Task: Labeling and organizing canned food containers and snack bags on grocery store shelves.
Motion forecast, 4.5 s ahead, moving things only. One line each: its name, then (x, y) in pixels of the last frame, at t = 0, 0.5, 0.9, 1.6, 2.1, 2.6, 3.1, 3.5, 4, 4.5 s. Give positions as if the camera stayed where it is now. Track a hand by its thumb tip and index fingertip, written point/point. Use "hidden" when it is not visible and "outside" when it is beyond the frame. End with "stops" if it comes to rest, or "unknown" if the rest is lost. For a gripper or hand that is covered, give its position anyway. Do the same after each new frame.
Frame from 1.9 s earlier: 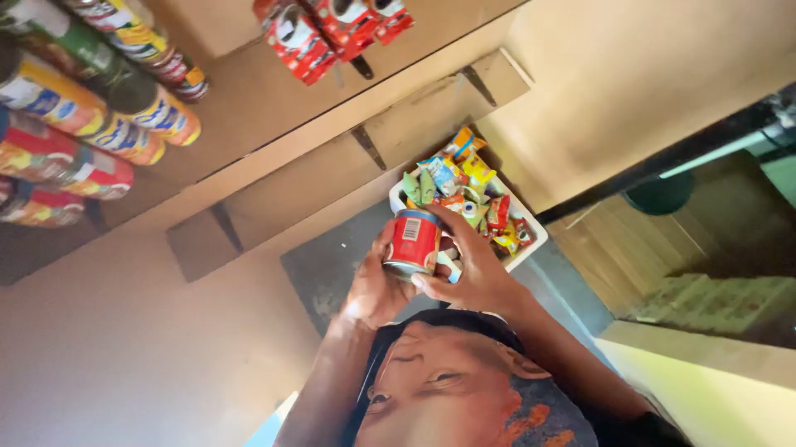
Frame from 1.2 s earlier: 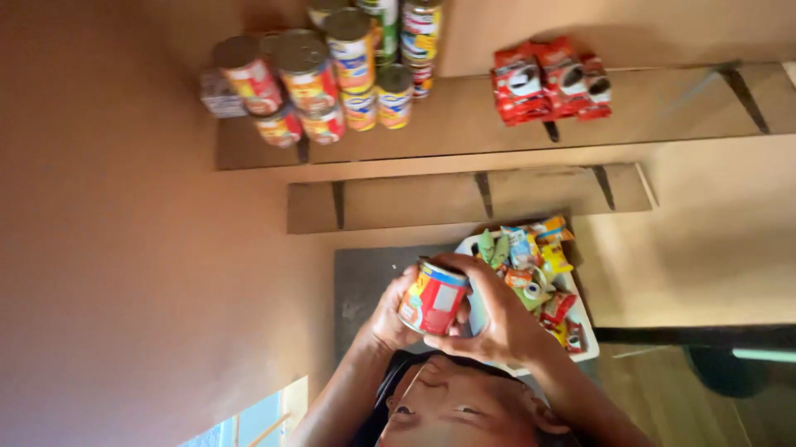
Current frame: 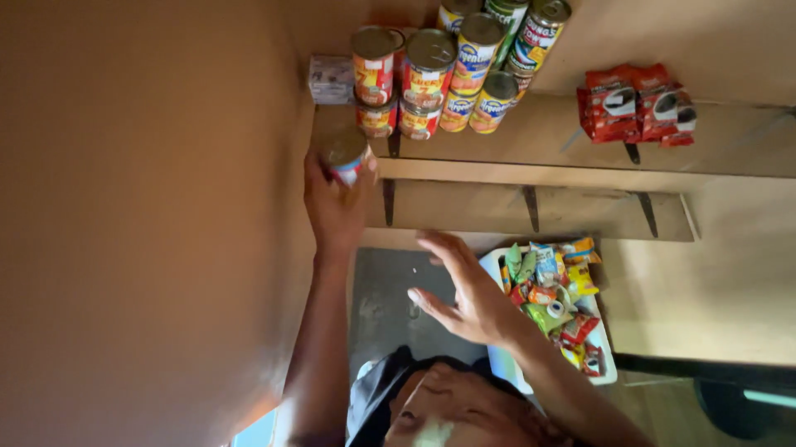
wide red can with blue rim: (346, 158) (318, 136) (315, 123) (319, 106) (327, 127) stops
left hand: (370, 162)/(334, 138) (341, 144)/(298, 124) (342, 140)/(289, 107) (322, 131)/(294, 106) (329, 141)/(295, 114) (413, 279)/(414, 267) (500, 396)/(495, 388) (510, 393)/(507, 395) (503, 382)/(504, 382) (510, 374)/(509, 366)
right hand: (413, 296)/(419, 239) (352, 183)/(341, 129) (343, 161)/(334, 115) (334, 143)/(347, 111) (353, 162)/(359, 126) (436, 269)/(433, 252) (535, 412)/(537, 406) (522, 421)/(523, 419) (517, 391)/(520, 392) (512, 388)/(511, 388)

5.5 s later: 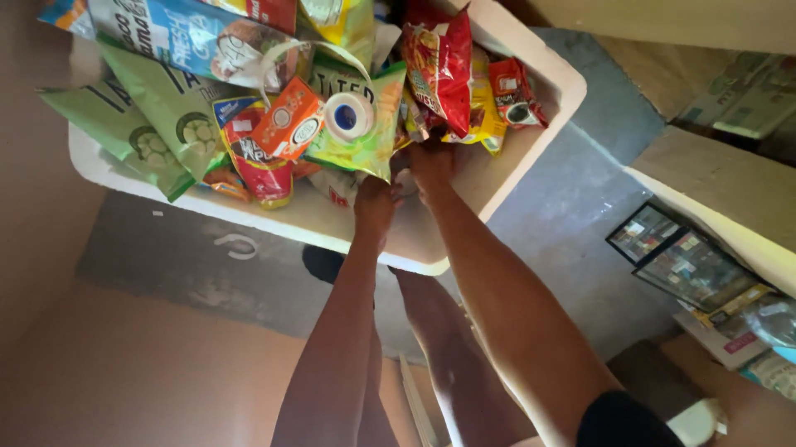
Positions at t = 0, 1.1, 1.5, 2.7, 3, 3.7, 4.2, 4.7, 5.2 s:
slim red and orange can: hidden (385, 396) outside hidden hidden hidden hidden hidden hidden
left hand: (390, 184)/(390, 180) (360, 346)/(391, 333) outside unknown
right hand: (408, 144)/(417, 139) (407, 436)/(417, 402) outside unknown

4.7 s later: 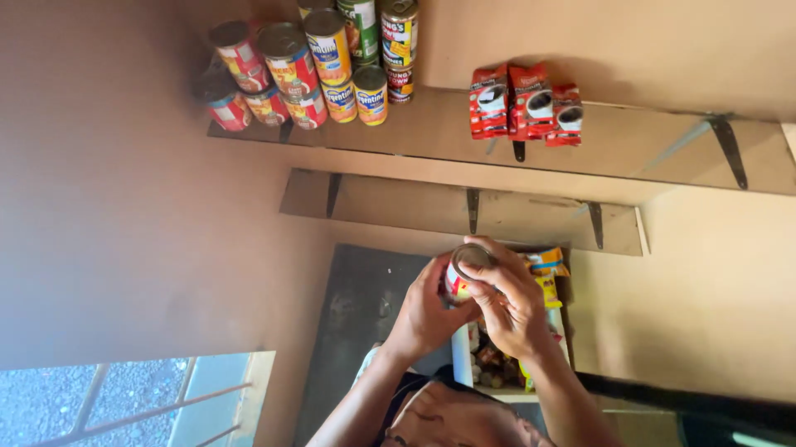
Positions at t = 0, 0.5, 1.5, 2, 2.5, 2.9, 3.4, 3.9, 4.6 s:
slim red and orange can: (466, 273) (413, 234) (375, 91) (414, 83) (445, 78) (443, 98) (443, 98) hidden hidden
left hand: (483, 302)/(461, 254) (435, 252)/(422, 235) (384, 128)/(360, 91) (422, 129)/(400, 89) (447, 141)/(428, 94) (446, 152)/(433, 103) (433, 170)/(430, 134) (541, 323)/(541, 317) (495, 376)/(492, 377)
right hand: (469, 281)/(466, 267) (434, 214)/(421, 202) (375, 119)/(397, 85) (415, 107)/(441, 76) (450, 103)/(475, 89) (451, 113)/(468, 97) (474, 194)/(489, 176) (530, 429)/(529, 421) (504, 397)/(503, 396)

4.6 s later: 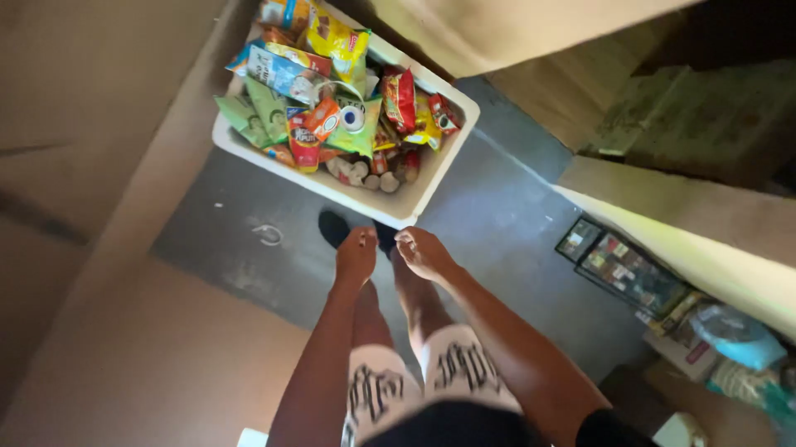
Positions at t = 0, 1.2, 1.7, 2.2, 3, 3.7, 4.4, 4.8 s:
small orange box: (322, 118) (342, 126) (336, 136) (341, 142) (361, 182) (355, 197) (354, 260) outside
white roll of price labels: (352, 117) (352, 117) (352, 117) (352, 117) (352, 117) (350, 132) (367, 182) (320, 405)
left hand: (371, 234)/(373, 233) (346, 144)/(322, 126) (345, 149)/(328, 145) (339, 147)/(331, 152) (340, 185)/(357, 185) (351, 193)/(351, 188) (360, 233)/(333, 200) (330, 434)/(310, 398)
right hand: (399, 242)/(398, 237) (373, 154)/(372, 148) (372, 158)/(372, 151) (369, 160)/(370, 155) (362, 167)/(359, 161) (363, 136)/(354, 132) (384, 196)/(372, 182) (360, 401)/(330, 365)

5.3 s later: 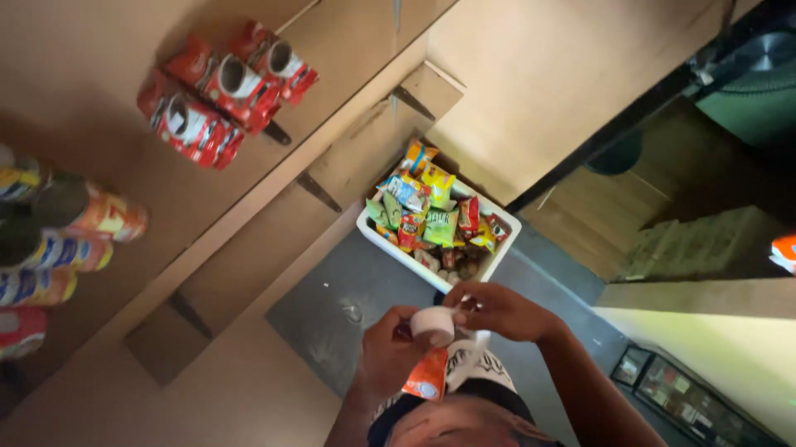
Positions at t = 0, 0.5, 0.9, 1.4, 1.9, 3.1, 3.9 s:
small orange box: (427, 374) (428, 431) (417, 437) outside outside outside outside
white roll of price labels: (432, 327) (429, 362) (414, 375) (437, 400) (433, 394) (436, 394) (458, 384)
left hand: (441, 336)/(423, 316) (431, 379)/(426, 350) (423, 392)/(413, 361) (433, 436)/(426, 370) (424, 417)/(425, 367) (437, 441)/(417, 370) (458, 423)/(448, 356)
right hand: (458, 319)/(449, 312) (484, 348)/(470, 335) (436, 390)/(417, 355) (448, 389)/(423, 343) (455, 399)/(445, 368) (440, 438)/(437, 414) (470, 398)/(467, 383)

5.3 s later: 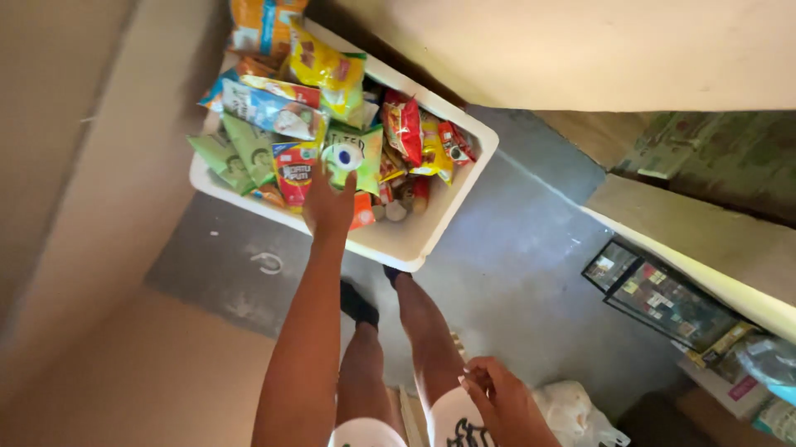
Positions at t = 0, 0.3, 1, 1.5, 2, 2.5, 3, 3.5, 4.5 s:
small orange box: (361, 210) (355, 306) outside outside hidden hidden hidden hidden hidden
left hand: (355, 174)/(317, 158) (339, 286)/(353, 283) outside unknown
right hand: (468, 382)/(472, 364) (452, 423)/(452, 411) outside unknown

